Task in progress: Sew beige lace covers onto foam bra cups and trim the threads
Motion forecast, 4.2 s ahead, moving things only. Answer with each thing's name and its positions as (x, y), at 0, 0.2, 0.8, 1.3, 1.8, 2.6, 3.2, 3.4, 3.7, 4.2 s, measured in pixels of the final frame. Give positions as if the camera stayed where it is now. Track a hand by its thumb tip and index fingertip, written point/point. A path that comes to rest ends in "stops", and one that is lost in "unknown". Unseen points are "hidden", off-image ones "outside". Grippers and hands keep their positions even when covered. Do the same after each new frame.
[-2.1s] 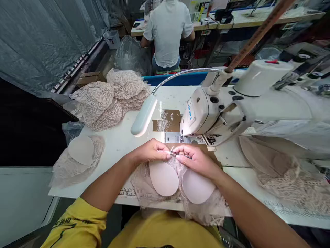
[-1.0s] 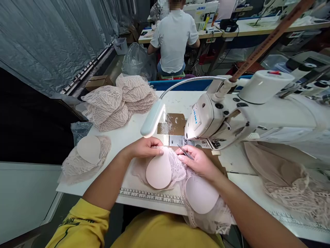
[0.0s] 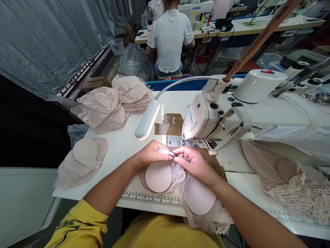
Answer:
joined pair of lace bra cups: (180, 185) (181, 185) (181, 185) (179, 184) (110, 129) (102, 109) (100, 106) stops
black thread snips: (181, 158) (181, 156) (181, 155) (224, 189) (131, 138) (146, 148) (312, 189) (299, 245) outside outside
foam cup with beige lace cover: hidden hidden hidden hidden hidden hidden hidden (251, 156) (231, 159) (214, 188)
foam cup with beige lace cover: hidden hidden hidden hidden hidden hidden outside (241, 218) (235, 223) outside
left hand: (175, 159)/(174, 158) (177, 160)/(174, 160) (165, 140)/(170, 151) (160, 159)/(161, 155) (93, 126)/(95, 124) (112, 112)/(108, 96) (187, 189)/(187, 181) (234, 192)/(229, 181) (253, 206)/(245, 199) (204, 242)/(200, 217)
right hand: (174, 157)/(172, 155) (176, 156)/(175, 157) (182, 157)/(180, 155) (212, 183)/(214, 185) (136, 134)/(131, 128) (156, 146)/(146, 144) (288, 182)/(281, 174) (251, 210)/(245, 206) (239, 230)/(233, 224) (235, 228)/(211, 212)

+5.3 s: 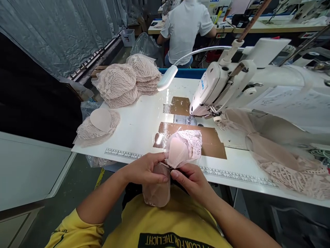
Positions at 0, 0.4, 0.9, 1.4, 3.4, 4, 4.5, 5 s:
black thread snips: (176, 170) (179, 170) (216, 158) (235, 153) stops
foam cup with beige lace cover: (184, 147) (186, 147) (183, 147) (183, 147) (197, 157) (191, 177) (195, 150) (190, 147)
foam cup with beige lace cover: (157, 186) (158, 186) (150, 185) (160, 184) (136, 121) stops
left hand: (169, 179)/(177, 167) (170, 180)/(176, 170) (161, 182)/(162, 177) (171, 182)/(176, 170) (168, 148)/(170, 155) (189, 161)/(198, 140) (190, 157)/(193, 158) (189, 140)/(181, 149)
right hand: (172, 171)/(174, 181) (174, 170)/(179, 183) (214, 160)/(210, 150) (176, 194)/(168, 166) (220, 163)/(223, 166) (200, 187)/(192, 187) (199, 153)/(200, 129) (203, 152)/(197, 157)

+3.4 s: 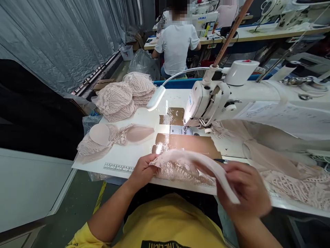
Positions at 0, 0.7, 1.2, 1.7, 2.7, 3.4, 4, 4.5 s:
foam cup with beige lace cover: (191, 170) (184, 192) (189, 162) (184, 159) (179, 164) (178, 168) (183, 168) (152, 127)
left hand: (162, 162)/(166, 168) (181, 177)/(191, 152) (181, 172)/(185, 173) (182, 154)/(175, 163) (162, 181)/(167, 150) (174, 161)/(173, 164) (184, 161)/(182, 164) (151, 125)/(148, 128)
right hand: (214, 176)/(216, 180) (192, 204)/(185, 204) (193, 165)/(193, 141) (195, 166)/(191, 170) (181, 169)/(183, 171) (179, 160)/(182, 166) (184, 157)/(187, 163) (208, 147)/(204, 147)

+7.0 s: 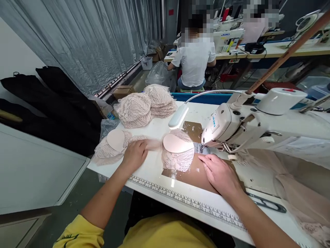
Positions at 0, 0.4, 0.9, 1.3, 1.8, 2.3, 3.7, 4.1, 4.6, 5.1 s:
foam cup with beige lace cover: (178, 149) (178, 149) (178, 152) (153, 145) stops
foam cup with beige lace cover: (146, 144) (157, 156) (231, 213) (217, 202) (203, 192) (203, 216) (208, 214) (198, 208) (201, 204) (200, 198)
left hand: (148, 151)/(149, 144) (145, 162)/(152, 149) (184, 169)/(185, 156) (169, 170)/(170, 153) (175, 179)/(181, 178) (188, 209)/(192, 179) (186, 205)/(189, 171) (202, 212)/(199, 208) (203, 189)/(198, 192) (200, 178)/(195, 183)
right hand: (206, 163)/(198, 157) (195, 185)/(185, 169) (268, 221)/(241, 192) unknown

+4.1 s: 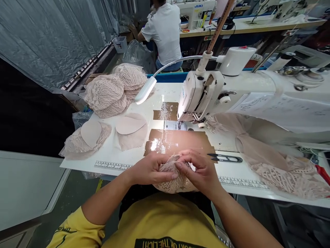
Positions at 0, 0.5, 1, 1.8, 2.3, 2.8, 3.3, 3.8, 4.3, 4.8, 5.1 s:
foam cup with beige lace cover: (174, 176) (176, 171) (175, 166) (163, 133) (163, 135) (164, 129) (162, 127) (164, 155) (165, 153) (167, 154) (168, 155)
left hand: (176, 177)/(175, 175) (176, 158)/(174, 163) (174, 149)/(171, 156) (176, 144)/(177, 145) (177, 135)/(180, 135) (178, 131)/(180, 131) (170, 130)/(176, 124) (166, 134)/(172, 131) (175, 131)/(163, 127) (173, 139)/(177, 136) (176, 142)/(180, 134)
right hand: (178, 163)/(179, 168) (178, 154)/(181, 158) (177, 150)/(177, 153) (188, 141)/(179, 143) (186, 140)/(179, 137) (188, 138)/(179, 132) (191, 140)/(179, 135) (185, 142)/(176, 141) (186, 141)/(179, 143) (187, 141)/(181, 143) (189, 140)/(180, 135)

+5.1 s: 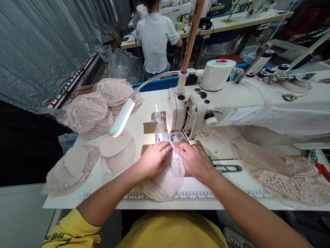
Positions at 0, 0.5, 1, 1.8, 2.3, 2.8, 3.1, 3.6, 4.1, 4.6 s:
foam cup with beige lace cover: (163, 174) (160, 166) (151, 155) stops
left hand: (169, 158)/(173, 149) (164, 153)/(172, 141) (167, 156)/(166, 157) (164, 163)/(168, 163) (164, 164)/(169, 162) (164, 159)/(160, 163) (163, 158)/(162, 162) (165, 164)/(172, 162) (164, 164)/(172, 162) (166, 162)/(174, 155)
right hand: (183, 153)/(174, 148) (182, 151)/(174, 147) (184, 152)/(176, 150) (185, 170)/(174, 168) (185, 170)/(173, 167) (184, 170)/(172, 165) (184, 170)/(172, 167) (184, 171)/(172, 168) (184, 170)/(172, 166) (185, 166)/(175, 162)

